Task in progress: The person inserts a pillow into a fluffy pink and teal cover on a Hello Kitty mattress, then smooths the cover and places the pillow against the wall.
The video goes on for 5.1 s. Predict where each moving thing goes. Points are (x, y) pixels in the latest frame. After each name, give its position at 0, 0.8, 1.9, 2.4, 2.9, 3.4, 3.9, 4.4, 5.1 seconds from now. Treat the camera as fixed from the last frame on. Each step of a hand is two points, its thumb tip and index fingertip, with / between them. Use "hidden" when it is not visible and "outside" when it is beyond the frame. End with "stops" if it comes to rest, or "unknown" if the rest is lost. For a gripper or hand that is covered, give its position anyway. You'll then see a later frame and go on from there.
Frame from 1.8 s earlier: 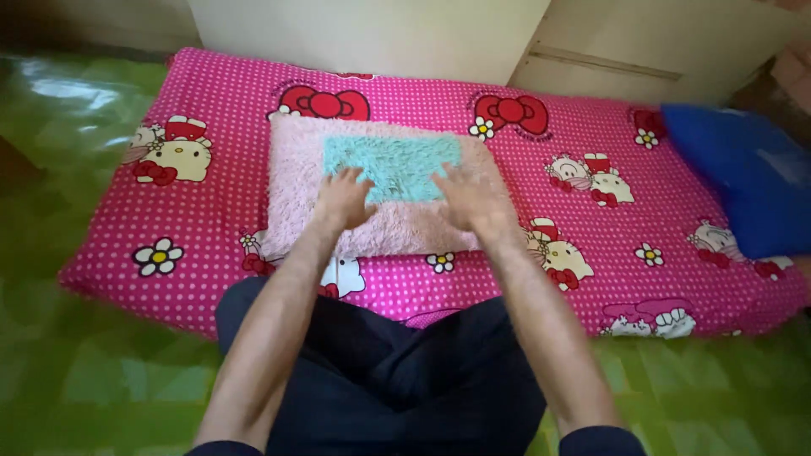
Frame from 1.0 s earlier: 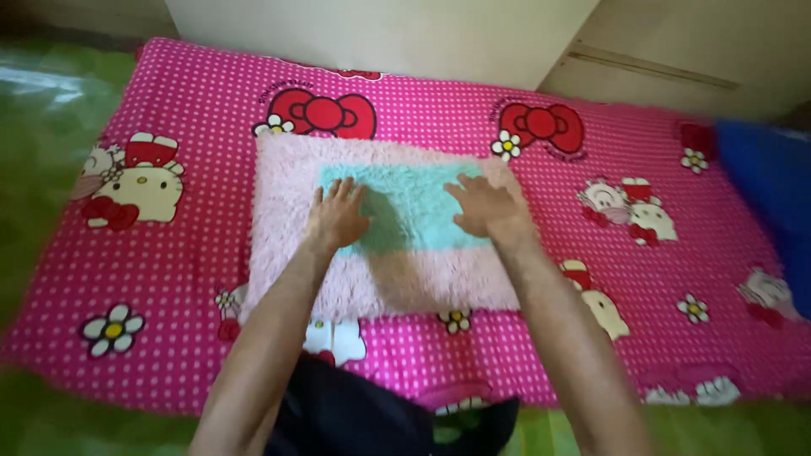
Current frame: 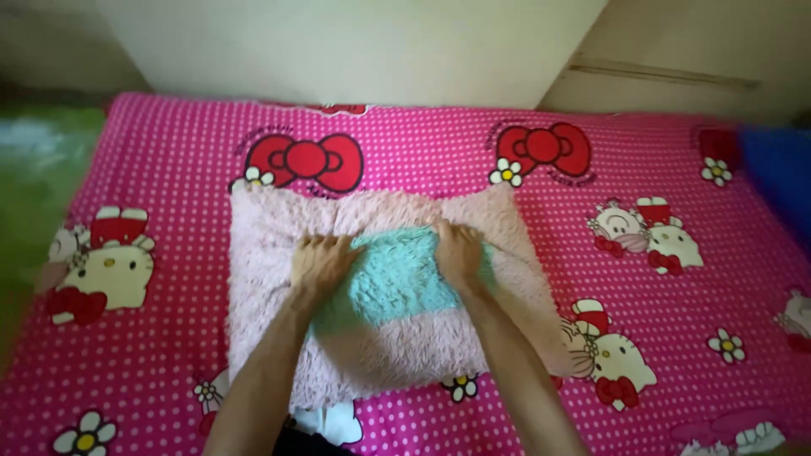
fluffy pink and teal pillow: (393, 281) (412, 327) (562, 209) outside hidden hidden outside outside outside
left hand: (364, 250)/(349, 244) (364, 271)/(345, 256) (564, 149)/(562, 123) outside unknown
right hand: (443, 231)/(439, 227) (459, 292)/(503, 265) (613, 192)/(641, 188) outside unknown

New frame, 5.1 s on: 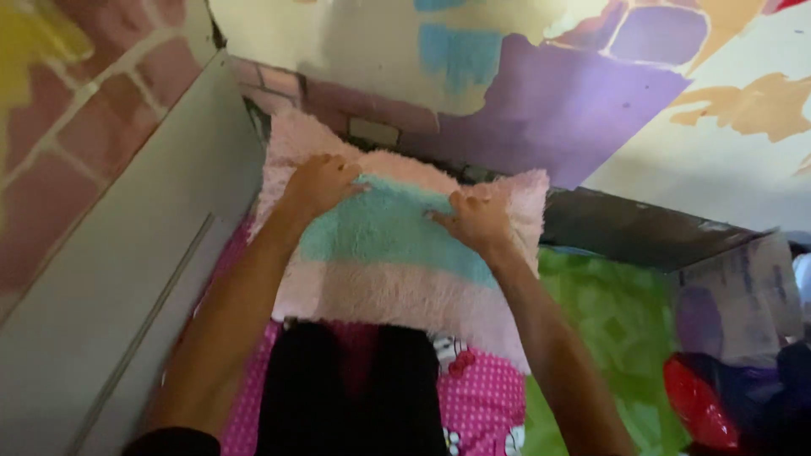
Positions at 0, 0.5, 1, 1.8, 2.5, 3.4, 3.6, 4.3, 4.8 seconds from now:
fluffy pink and teal pillow: (393, 243) (391, 218) stops
left hand: (365, 190)/(350, 174) (365, 158)/(353, 149) (365, 199)/(360, 172) (408, 222)/(403, 191) (372, 248)/(366, 215) (347, 243)/(336, 216) (320, 252)/(303, 221) (320, 219)/(306, 204) (339, 182)/(343, 161)
right hand: (430, 218)/(461, 210) (419, 179)/(451, 176) (431, 217)/(444, 196) (418, 208)/(440, 187) (434, 260)/(449, 233) (417, 252)/(425, 226) (344, 260)/(340, 229) (335, 215)/(339, 190) (343, 190)/(351, 161)

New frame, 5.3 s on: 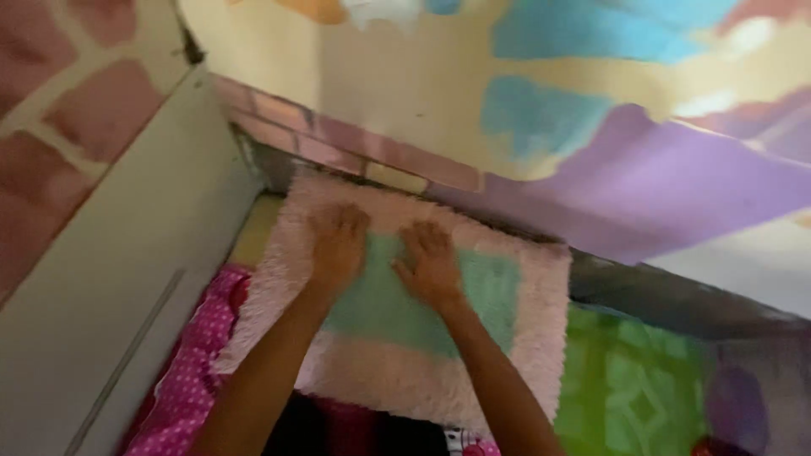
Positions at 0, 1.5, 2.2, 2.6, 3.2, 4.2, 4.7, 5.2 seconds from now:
left hand: (378, 239)/(377, 215) (427, 374)/(432, 347) outside unknown
right hand: (394, 261)/(402, 229) (472, 345)/(486, 312) outside unknown

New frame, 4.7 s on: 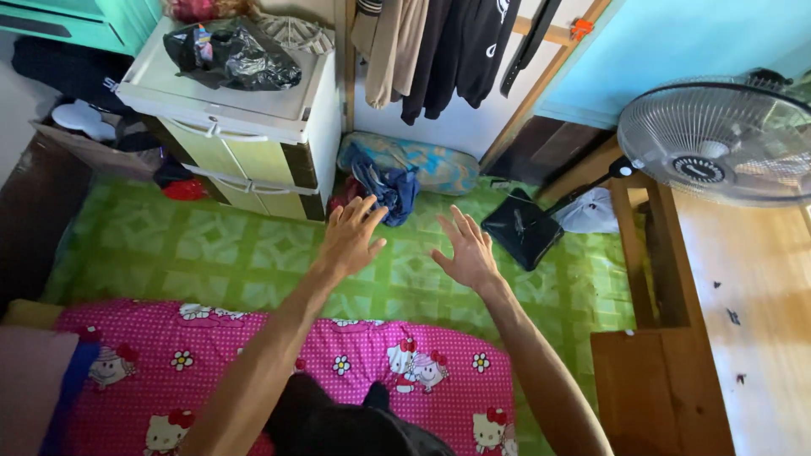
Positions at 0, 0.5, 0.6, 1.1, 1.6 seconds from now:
left hand: (382, 242)/(386, 209) (396, 205)/(395, 179) (395, 187)/(393, 163) (381, 153)/(375, 132) (395, 158)/(384, 145)
right hand: (433, 254)/(439, 216) (438, 215)/(440, 185) (436, 201)/(436, 172) (434, 157)/(430, 134) (436, 139)/(427, 119)

